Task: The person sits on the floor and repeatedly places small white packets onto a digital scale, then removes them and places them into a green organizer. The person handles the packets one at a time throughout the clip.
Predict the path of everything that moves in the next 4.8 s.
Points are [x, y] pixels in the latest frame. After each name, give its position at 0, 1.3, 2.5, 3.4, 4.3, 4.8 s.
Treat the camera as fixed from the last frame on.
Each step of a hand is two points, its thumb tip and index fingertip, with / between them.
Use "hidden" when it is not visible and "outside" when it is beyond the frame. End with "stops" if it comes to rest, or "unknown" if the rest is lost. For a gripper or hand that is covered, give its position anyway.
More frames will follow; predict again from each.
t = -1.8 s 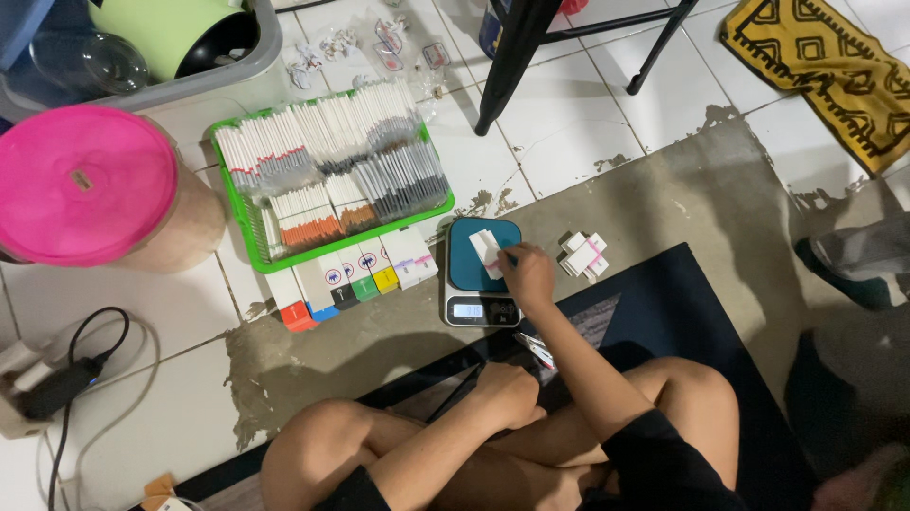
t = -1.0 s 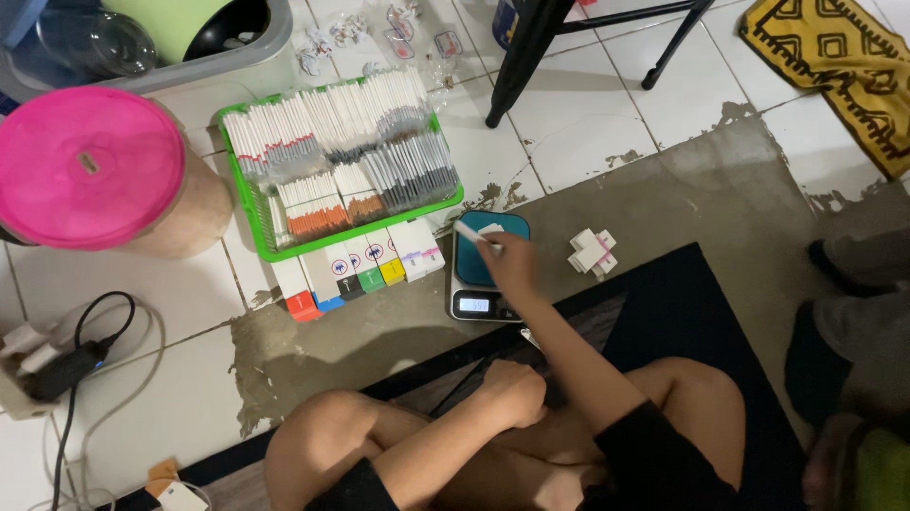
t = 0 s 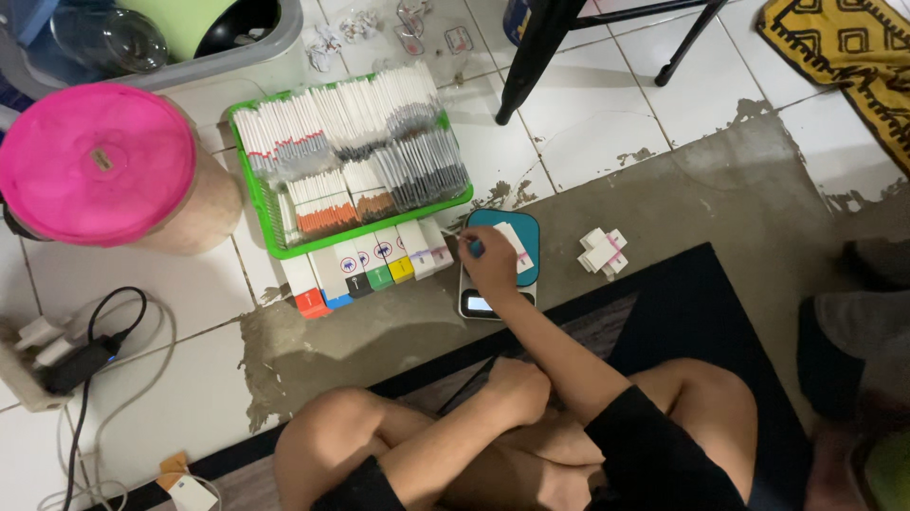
white paper packet bundle with pink stripe: [513, 247] [513, 247] [504, 275] [508, 268] [536, 302] [609, 249]
left hand: [536, 393]/[525, 400] [534, 386]/[527, 397] [479, 288]/[482, 267] [481, 278]/[481, 274] [521, 296]/[518, 291] [525, 306]/[521, 294]
right hand: [459, 249]/[459, 242] [446, 269]/[445, 257] [507, 281]/[504, 273] [516, 270]/[515, 265] [558, 306]/[557, 296] [630, 254]/[633, 255]

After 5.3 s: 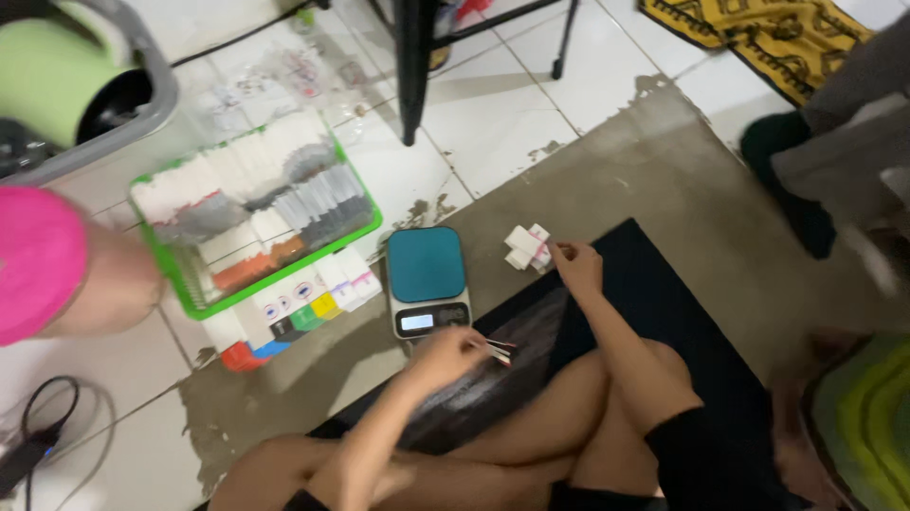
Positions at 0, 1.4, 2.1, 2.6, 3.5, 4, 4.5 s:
white paper packet bundle with pink stripe: hidden [361, 266] [428, 254] [422, 266] [415, 281] [424, 299] [434, 291]
left hand: [485, 351]/[482, 348] [486, 397]/[483, 389] [408, 281]/[402, 283] [414, 278]/[411, 276] [427, 288]/[426, 286] [435, 293]/[434, 282] [434, 291]/[432, 287]
right hand: [549, 249]/[554, 249] [372, 267]/[376, 263] [435, 269]/[440, 269] [431, 281]/[431, 275] [428, 302]/[436, 264] [426, 350]/[410, 264] [421, 340]/[410, 258]

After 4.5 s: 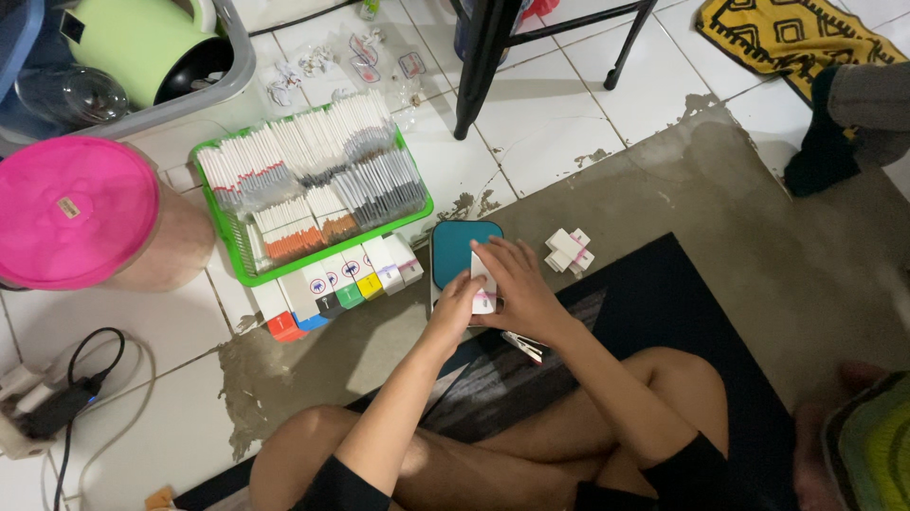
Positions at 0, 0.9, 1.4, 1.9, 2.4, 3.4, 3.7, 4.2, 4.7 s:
white paper packet bundle with pink stripe: [483, 281] [481, 273] [480, 272] [475, 257] stops
loose stack of white pink-striped packets: hidden hidden hidden [416, 249] [416, 247] [440, 256] stops
left hand: [481, 281]/[476, 278] [477, 275]/[477, 274] [469, 273]/[469, 283] [416, 250]/[423, 247] [415, 250]/[423, 244] [439, 256]/[442, 254] [447, 259]/[442, 251] [457, 261]/[448, 256] [456, 264]/[444, 254]
right hand: [472, 326]/[473, 244] [493, 277]/[495, 273] [492, 274]/[496, 265] [486, 258]/[493, 247] [479, 241]/[476, 232] [471, 248]/[471, 248] [467, 251]/[467, 250] [481, 245]/[481, 244] [476, 248]/[477, 250]

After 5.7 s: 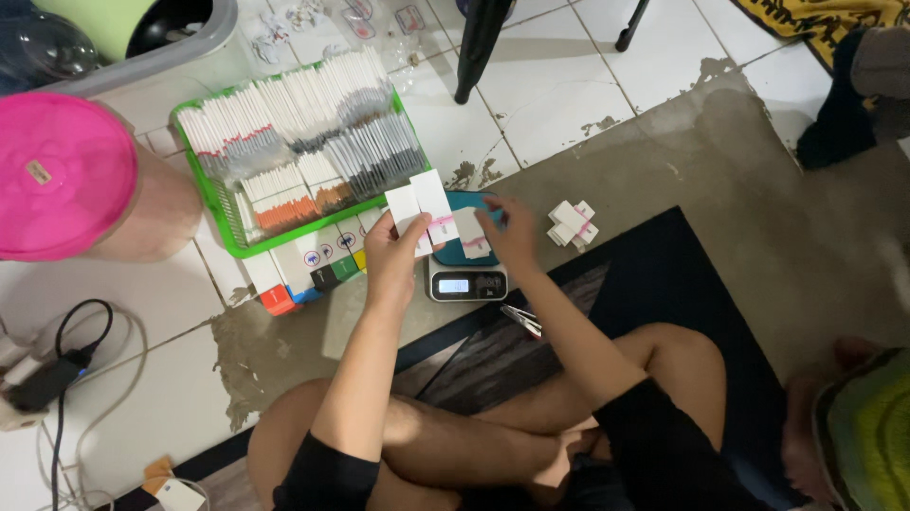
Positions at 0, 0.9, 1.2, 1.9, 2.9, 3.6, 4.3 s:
white paper packet bundle with pink stripe: [472, 233] [472, 233] [472, 233] [472, 233] [467, 234] [466, 214] [463, 234]
loose stack of white pink-striped packets: [421, 212] [433, 223] [436, 226] [399, 221] hidden hidden hidden
left hand: [425, 220]/[418, 215] [424, 221]/[421, 219] [425, 226]/[425, 222] [336, 218]/[332, 204] [343, 218]/[343, 204] [422, 217]/[414, 207] [417, 220]/[418, 223]
right hand: [476, 215]/[483, 204] [440, 219]/[448, 213] [439, 223]/[446, 217] [406, 230]/[412, 217] [469, 241]/[485, 222] [478, 222]/[485, 216] [464, 231]/[474, 224]

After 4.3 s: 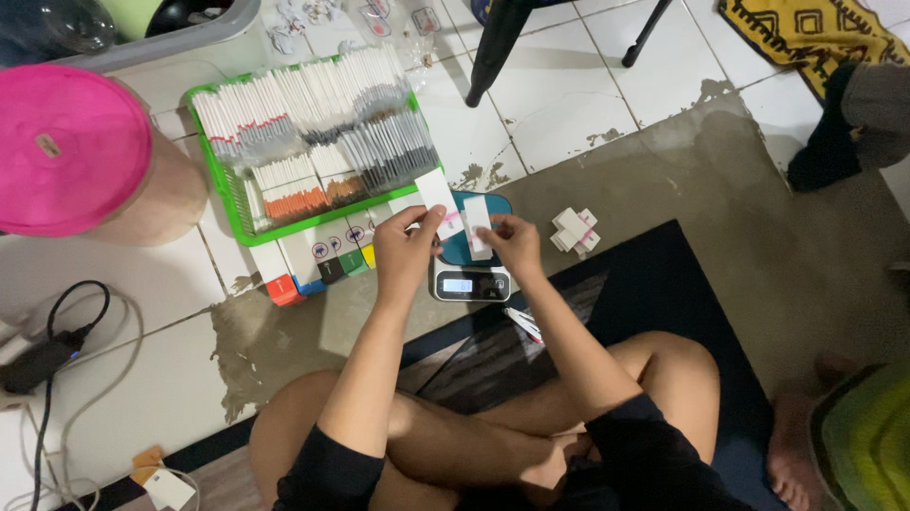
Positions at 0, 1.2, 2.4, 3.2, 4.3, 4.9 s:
white paper packet bundle with pink stripe: [478, 229] [477, 227] [483, 253] [488, 252] [588, 228] [584, 227]
left hand: [440, 210]/[438, 214] [433, 205]/[413, 186] [458, 264]/[457, 256] [465, 245]/[455, 249] [501, 279]/[491, 262] [518, 317]/[511, 324]
right hand: [478, 227]/[487, 220] [428, 214]/[427, 209] [493, 259]/[491, 252] [498, 257]/[494, 253] [595, 225]/[597, 221] [587, 212]/[591, 210]

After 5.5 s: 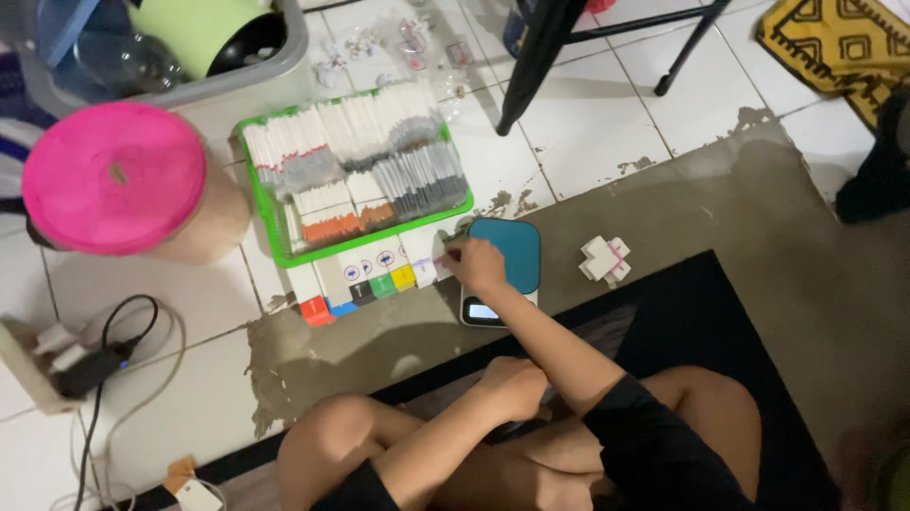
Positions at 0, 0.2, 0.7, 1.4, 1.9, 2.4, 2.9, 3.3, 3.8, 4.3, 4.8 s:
white paper packet bundle with pink stripe: hidden hidden [439, 250] [502, 250] stops
left hand: [531, 395]/[524, 398] [533, 393]/[527, 398] [530, 389]/[528, 388] [542, 405]/[523, 393] [541, 406]/[525, 393] [542, 405]/[523, 395] [533, 394]/[525, 384] stops
right hand: [443, 262]/[446, 257] [444, 260]/[449, 252] [444, 254]/[448, 248] [538, 264]/[542, 262] [569, 298]/[568, 293] [543, 286]/[544, 281] [431, 246]/[444, 244] [433, 247]/[445, 241] [434, 244]/[446, 238] [441, 242]/[450, 234] [443, 241]/[448, 234]

